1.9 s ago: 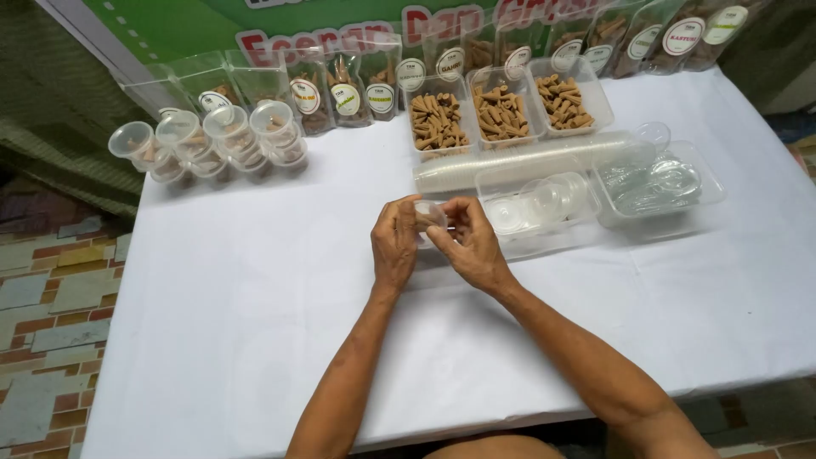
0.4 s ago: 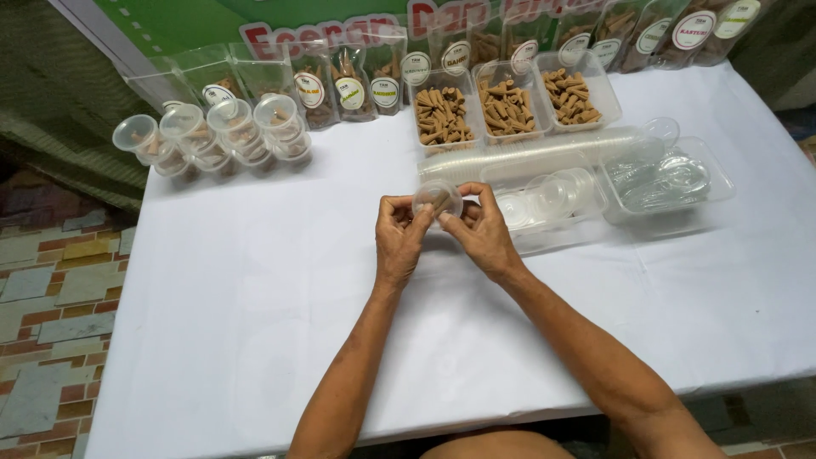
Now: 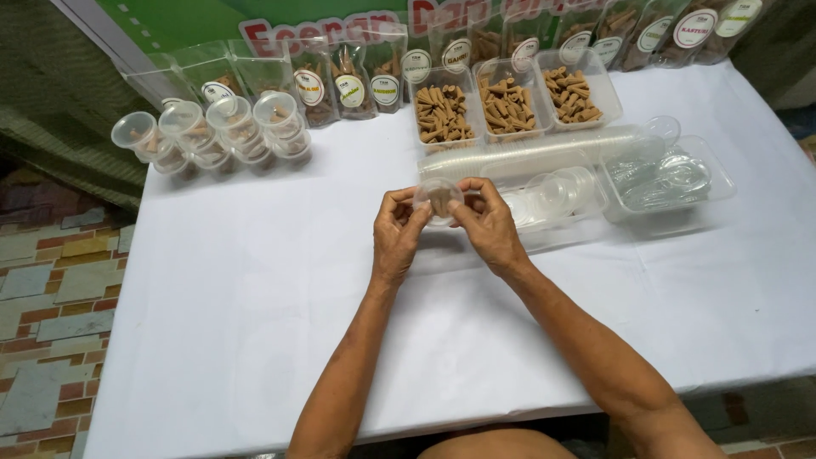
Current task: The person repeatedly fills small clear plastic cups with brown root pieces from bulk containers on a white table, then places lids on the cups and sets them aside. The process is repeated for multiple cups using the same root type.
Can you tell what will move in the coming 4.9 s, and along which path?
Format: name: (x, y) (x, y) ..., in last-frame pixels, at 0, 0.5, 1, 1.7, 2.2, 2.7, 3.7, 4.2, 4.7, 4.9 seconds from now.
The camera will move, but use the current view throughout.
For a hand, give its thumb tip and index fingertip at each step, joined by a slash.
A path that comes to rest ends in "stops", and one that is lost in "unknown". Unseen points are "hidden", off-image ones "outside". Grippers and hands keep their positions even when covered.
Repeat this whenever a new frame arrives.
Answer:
small clear lidded cup of root pieces: (437, 201) (439, 201) (437, 203) (439, 201) (440, 202) (438, 200) (432, 199) (436, 196) (412, 212) (412, 214)
left hand: (429, 204)/(420, 188) (431, 204)/(418, 188) (429, 207)/(418, 198) (430, 206)/(419, 201) (432, 207)/(421, 196) (436, 205)/(422, 185) (429, 206)/(412, 179) (442, 231)/(414, 175) (418, 232)/(401, 201) (418, 235)/(404, 206)
right hand: (449, 201)/(456, 181) (446, 204)/(460, 183) (445, 204)/(453, 180) (446, 204)/(450, 179) (457, 195)/(454, 181) (442, 214)/(457, 188) (435, 212)/(442, 175) (453, 190)/(454, 179) (417, 232)/(426, 197) (415, 234)/(423, 201)

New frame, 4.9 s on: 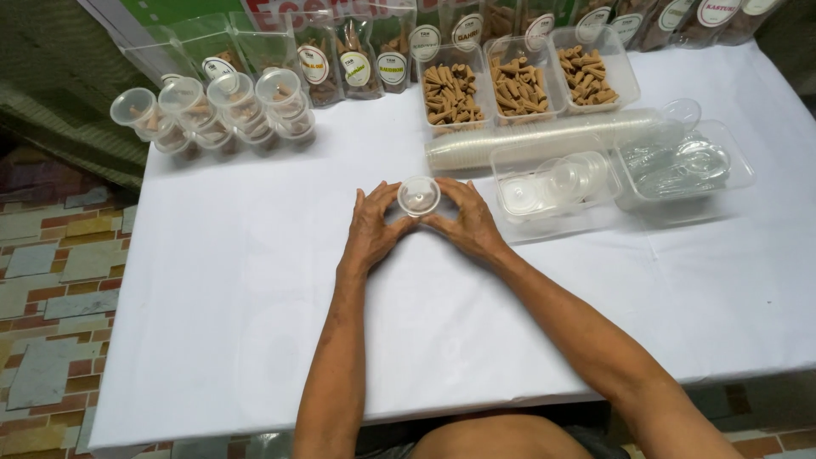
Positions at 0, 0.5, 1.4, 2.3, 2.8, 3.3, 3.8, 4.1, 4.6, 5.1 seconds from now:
small clear lidded cup of root pieces: (418, 198) (418, 197) (351, 136) (341, 121) (337, 129) stops
left hand: (425, 219)/(410, 190) (421, 217)/(409, 190) (351, 160)/(335, 135) (340, 142)/(329, 130) (338, 144)/(326, 133) (353, 177)/(346, 166) (436, 216)/(434, 212) (432, 223)/(433, 220) (432, 223)/(433, 221) (447, 181)/(433, 134)
right hand: (421, 219)/(429, 184) (422, 219)/(427, 190) (355, 157)/(360, 128) (347, 140)/(355, 123) (344, 142)/(356, 121) (370, 189)/(370, 163) (450, 215)/(446, 210) (450, 218)/(451, 217) (448, 218)/(451, 215) (451, 198)/(456, 158)

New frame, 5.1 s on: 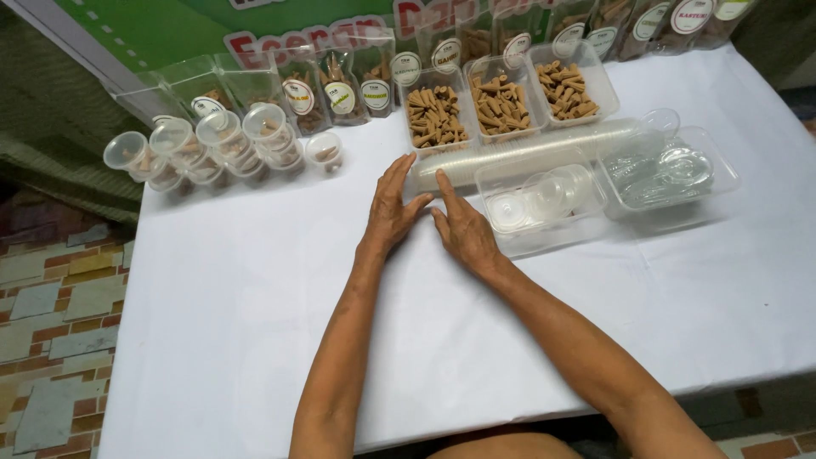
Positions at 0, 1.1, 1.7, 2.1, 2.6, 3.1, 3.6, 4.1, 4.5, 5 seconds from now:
small clear open plastic cup: hidden (415, 220) (424, 220) (425, 220) (473, 153) (534, 120) stops
left hand: (431, 195)/(414, 151) (431, 234)/(410, 208) (440, 241)/(414, 193) (441, 242)/(411, 196) (494, 174)/(458, 126) (554, 144)/(529, 99) stops
right hand: (435, 211)/(437, 173) (437, 217)/(430, 199) (436, 222)/(439, 196) (437, 223)/(440, 197) (501, 148)/(504, 132) (560, 102)/(562, 102) (563, 103)/(559, 107) (562, 115)/(561, 106) (580, 99)/(573, 95) (546, 105)/(540, 101)

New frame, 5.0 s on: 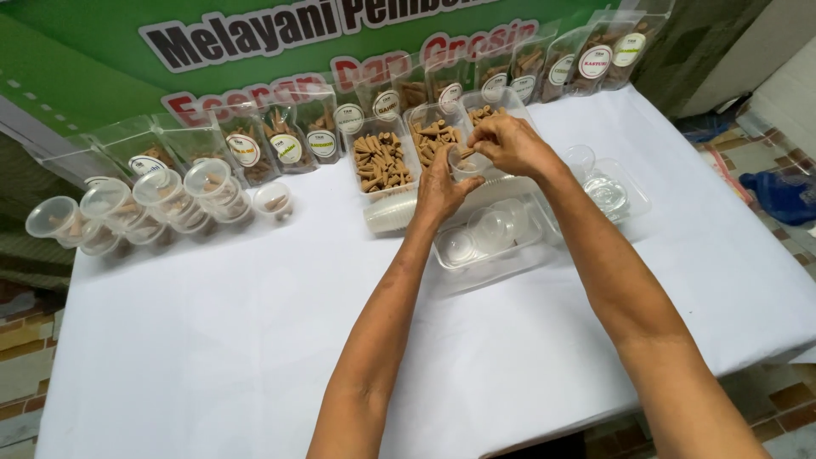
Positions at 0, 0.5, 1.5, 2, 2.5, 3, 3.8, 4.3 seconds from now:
small clear open plastic cup: (464, 161) (456, 157) (414, 167) (414, 167) (414, 167) (412, 166) (357, 166) (352, 172)
left hand: (483, 183)/(457, 146) (476, 177)/(447, 141) (432, 185)/(398, 151) (433, 185)/(400, 152) (434, 186)/(400, 153) (432, 184)/(399, 152) (379, 172)/(334, 152) (377, 180)/(332, 160)
right hand: (475, 148)/(469, 145) (473, 133)/(471, 130) (438, 156)/(437, 152) (429, 152)/(430, 149) (431, 152)/(426, 148) (417, 140)/(419, 132) (404, 146)/(399, 142) (390, 173)/(393, 168)

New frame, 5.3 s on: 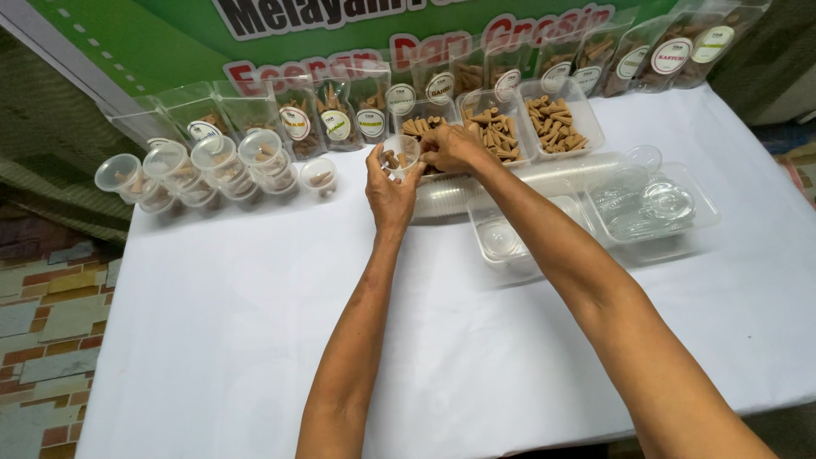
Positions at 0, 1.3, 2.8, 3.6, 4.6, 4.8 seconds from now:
right hand: (423, 158)/(421, 157) (424, 160)/(424, 158) (432, 148)/(426, 140) (432, 155)/(423, 146) stops

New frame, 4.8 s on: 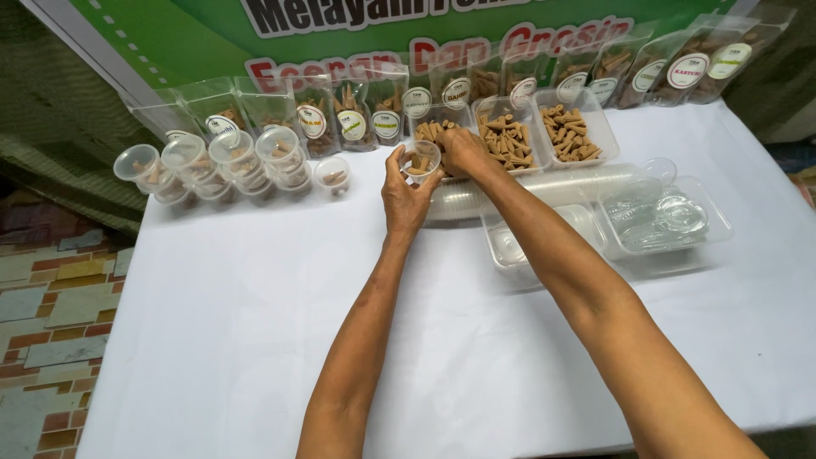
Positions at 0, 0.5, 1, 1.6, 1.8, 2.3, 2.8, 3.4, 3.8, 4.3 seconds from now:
small clear open plastic cup: (420, 161) (420, 163) (421, 160) (424, 176) (420, 209) (430, 245) stops
brown root piece: hidden hidden (444, 125) (430, 167) (425, 209) hidden hidden hidden hidden hidden
left hand: (442, 172)/(401, 144) (442, 173)/(402, 145) (443, 172)/(404, 143) (447, 192)/(406, 155) (439, 232)/(402, 184) (430, 266)/(414, 219) (440, 262)/(412, 219) stops
right hand: (444, 158)/(438, 153) (445, 160)/(442, 158) (446, 126)/(443, 111) (449, 157)/(434, 147) (445, 200)/(431, 185) (450, 248)/(448, 231) (441, 252)/(446, 226) (441, 251)/(449, 224) (443, 251)/(451, 224) (434, 263)/(450, 234)

